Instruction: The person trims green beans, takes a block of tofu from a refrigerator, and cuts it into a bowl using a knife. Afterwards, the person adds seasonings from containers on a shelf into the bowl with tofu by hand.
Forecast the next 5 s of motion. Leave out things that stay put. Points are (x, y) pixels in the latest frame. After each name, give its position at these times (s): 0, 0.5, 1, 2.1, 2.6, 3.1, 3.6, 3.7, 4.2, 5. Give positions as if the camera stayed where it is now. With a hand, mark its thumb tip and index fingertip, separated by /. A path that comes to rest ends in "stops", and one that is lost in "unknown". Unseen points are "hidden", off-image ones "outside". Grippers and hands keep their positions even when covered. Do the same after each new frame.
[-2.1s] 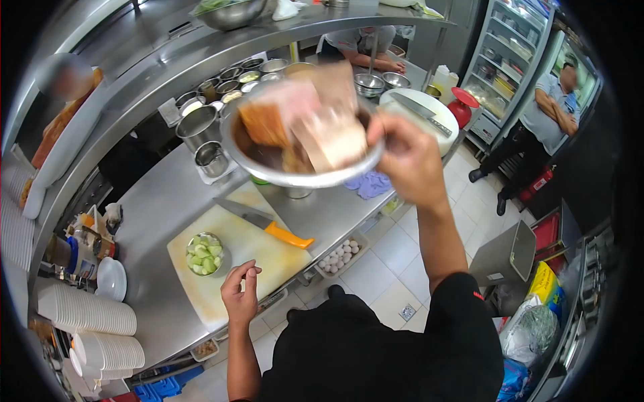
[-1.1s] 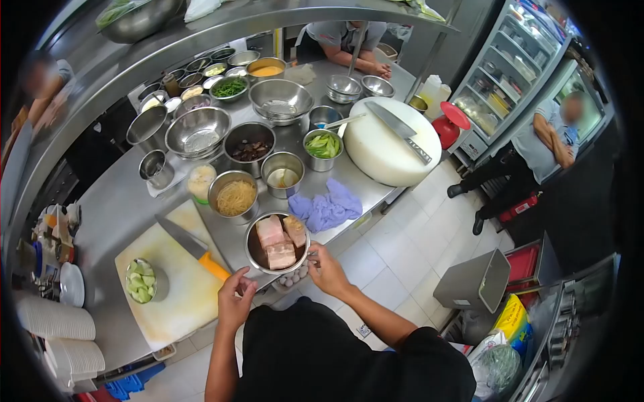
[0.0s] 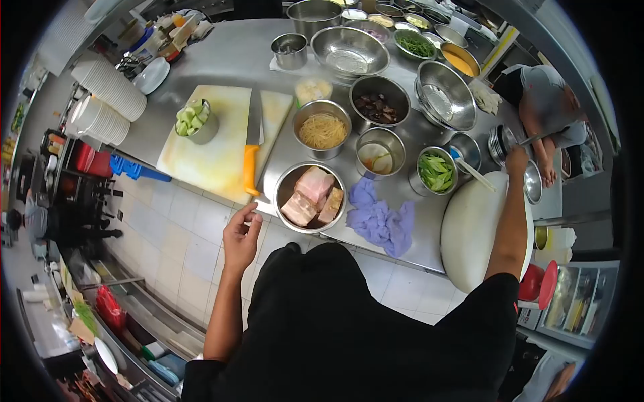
large steel bowl of pork: (310, 197) (310, 197) (310, 197) (310, 197) (310, 197) (310, 197) (310, 197) (310, 197) (310, 197) (333, 218)
small shallow steel bowl: (501, 144) (450, 127) (225, 245) (247, 232) (253, 233) (262, 232) (257, 234) (261, 233) (248, 241) (230, 64)
large pork belly chunk: (299, 209) (299, 209) (299, 209) (282, 207) (261, 234) (269, 234) (266, 235) (271, 235) (266, 235) (240, 59)
small pork belly chunk: (331, 205) (331, 205) (331, 205) hidden (327, 208) (330, 204) (331, 212) (319, 218) (251, 246) (237, 70)
left hand: (258, 217)/(254, 205) (283, 210)/(289, 195) (212, 261)/(225, 247) (230, 241)/(233, 225) (230, 234)/(241, 223) (238, 234)/(247, 221) (232, 234)/(245, 220) (233, 233)/(247, 221) (222, 238)/(236, 227) (222, 73)/(228, 81)
right hand: (509, 149)/(511, 148) (467, 169)/(468, 163) (281, 258)/(268, 242) (280, 214)/(266, 198) (317, 228)/(322, 185) (320, 205)/(339, 188) (334, 212)/(330, 203) (320, 220)/(317, 209) (315, 231)/(322, 212) (328, 254)/(335, 248)

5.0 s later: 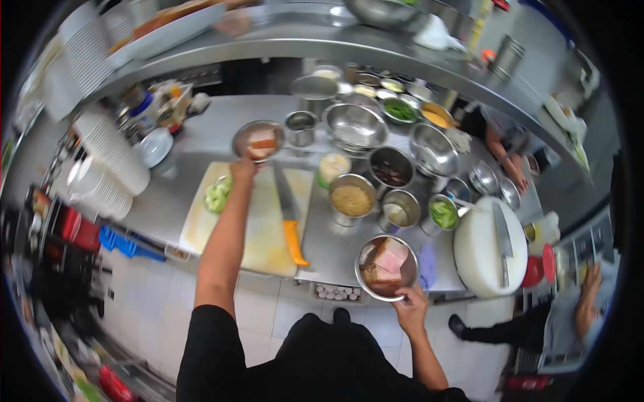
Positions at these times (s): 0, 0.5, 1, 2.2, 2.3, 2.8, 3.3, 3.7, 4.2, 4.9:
large steel bowl of pork: (386, 267) (466, 255) (449, 146) (258, 3) stops
small shallow steel bowl: (259, 142) (253, 139) (243, 125) (240, 132) (240, 132) (240, 132) (240, 132) (240, 132) (240, 132) hidden
large pork belly chunk: (262, 137) (251, 137) hidden (240, 129) (240, 129) (240, 129) (240, 129) (240, 129) (240, 129) hidden
small pork belly chunk: (262, 148) (253, 143) hidden (246, 135) (246, 135) (246, 135) (246, 135) (246, 135) hidden hidden
left hand: (248, 150)/(253, 159) (245, 138)/(248, 143) (245, 122)/(247, 121) unknown
right hand: (390, 296)/(396, 289) (460, 290)/(469, 286) (487, 201)/(500, 190) unknown

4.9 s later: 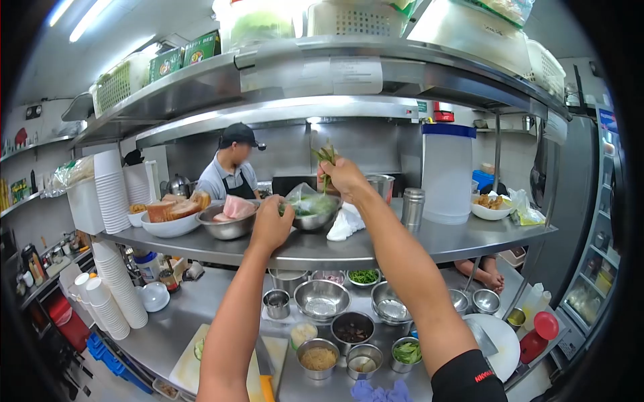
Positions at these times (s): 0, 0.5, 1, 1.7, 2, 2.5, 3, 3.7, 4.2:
bunch of green beans: (326, 164) (285, 182) (282, 188) (270, 201) (275, 205) (277, 208) (278, 206) (286, 215) (278, 209)
left hand: (289, 206)/(283, 202) (273, 187)/(278, 184) (273, 188)/(279, 195) (262, 187)/(273, 183) (270, 190)/(279, 185) (273, 190)/(282, 187) (273, 190)/(283, 188) (290, 197)/(300, 202) (273, 192)/(285, 193)
right hand: (321, 162)/(319, 169) (288, 190)/(277, 178) (285, 195)/(284, 195) (318, 202)/(313, 198) (311, 208)/(307, 203) (313, 208)/(311, 206) (311, 186)/(315, 188) (310, 177)/(314, 177) (283, 185)/(282, 187)

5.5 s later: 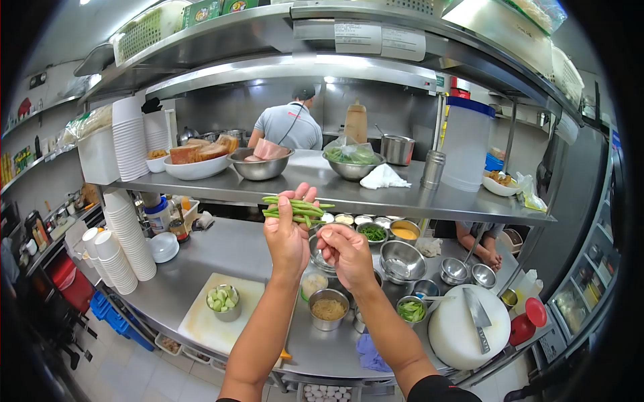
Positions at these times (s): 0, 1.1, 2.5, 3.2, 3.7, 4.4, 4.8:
bunch of green beans: (296, 210) (273, 265) (223, 266) (251, 236) stops
steel cup of chopped green vegetables: (223, 301) (223, 301) (223, 301) (217, 285) (217, 288) (289, 337) (423, 401)
left hand: (281, 199)/(294, 193) (250, 263)/(261, 254) (217, 252)/(219, 253) (218, 301)/(205, 274) (231, 312)/(205, 283) (279, 363)/(263, 315) outside/(410, 375)
right hand: (327, 232)/(319, 230) (301, 307)/(299, 308) outside outside outside (346, 386)/(360, 372) outside/(459, 395)

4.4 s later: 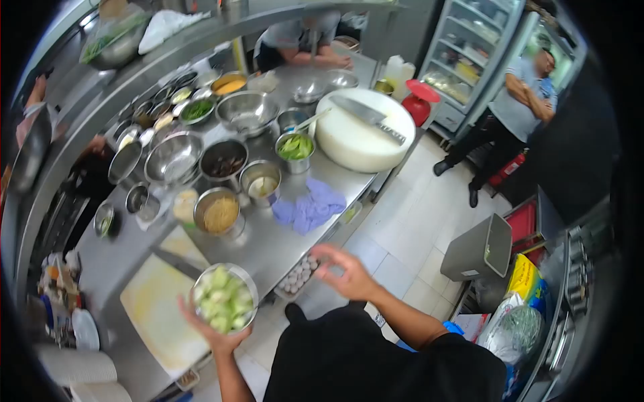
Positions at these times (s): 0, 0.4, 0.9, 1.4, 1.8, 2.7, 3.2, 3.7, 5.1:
steel cup of chopped green vegetables: (223, 298) (380, 236) (461, 204) (484, 155) (483, 128) (462, 86) (451, 69) (433, 51) (413, 35)
glass refrigerator door: (468, 50) (468, 50) (468, 50) (468, 50) (468, 50) (468, 50) (468, 50) (465, 45) (484, 42)
left hand: (248, 319)/(181, 298) (406, 262)/(368, 212) (475, 219)/(467, 172) (493, 158)/(485, 126) (494, 129)/(485, 106) (516, 102)/(511, 86) (464, 69)/(450, 54) (445, 51)/(431, 38) (414, 36)/(406, 23)
right hand: (322, 275)/(317, 250) (450, 235)/(438, 199) (482, 190)/(479, 180) (513, 133)/(503, 131) (501, 117)/(497, 115) (507, 155)/(502, 153) (454, 132)/(454, 135) (428, 75)/(426, 74) (420, 77)/(421, 79)

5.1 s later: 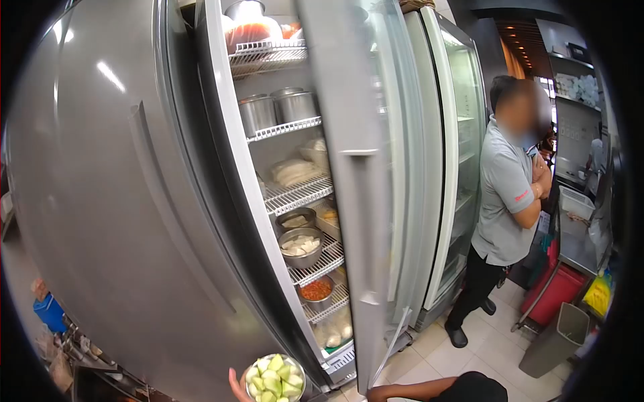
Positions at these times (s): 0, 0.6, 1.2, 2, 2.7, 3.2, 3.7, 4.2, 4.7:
steel cup of chopped green vegetables: (275, 380) (336, 215) (349, 87) (340, 95) hidden hidden hidden hidden hidden
glass refrigerator door: (374, 191) (494, 186) (488, 167) (481, 167) (484, 208) (465, 206) stops
left hand: outside (353, 234)/(297, 193) (366, 82)/(317, 71) (352, 93)/(312, 80) (331, 128)/(310, 108) (398, 309)/(384, 289) (372, 345)/(353, 329) (360, 359)/(339, 344) (356, 315)/(357, 316)
right hand: outside/(369, 399) (425, 388)/(425, 375) (476, 327)/(480, 326) (481, 323)/(486, 322) (487, 347)/(493, 345) (468, 365)/(472, 367) (416, 348)/(419, 357) (412, 376)/(418, 376) (384, 282)/(380, 286)

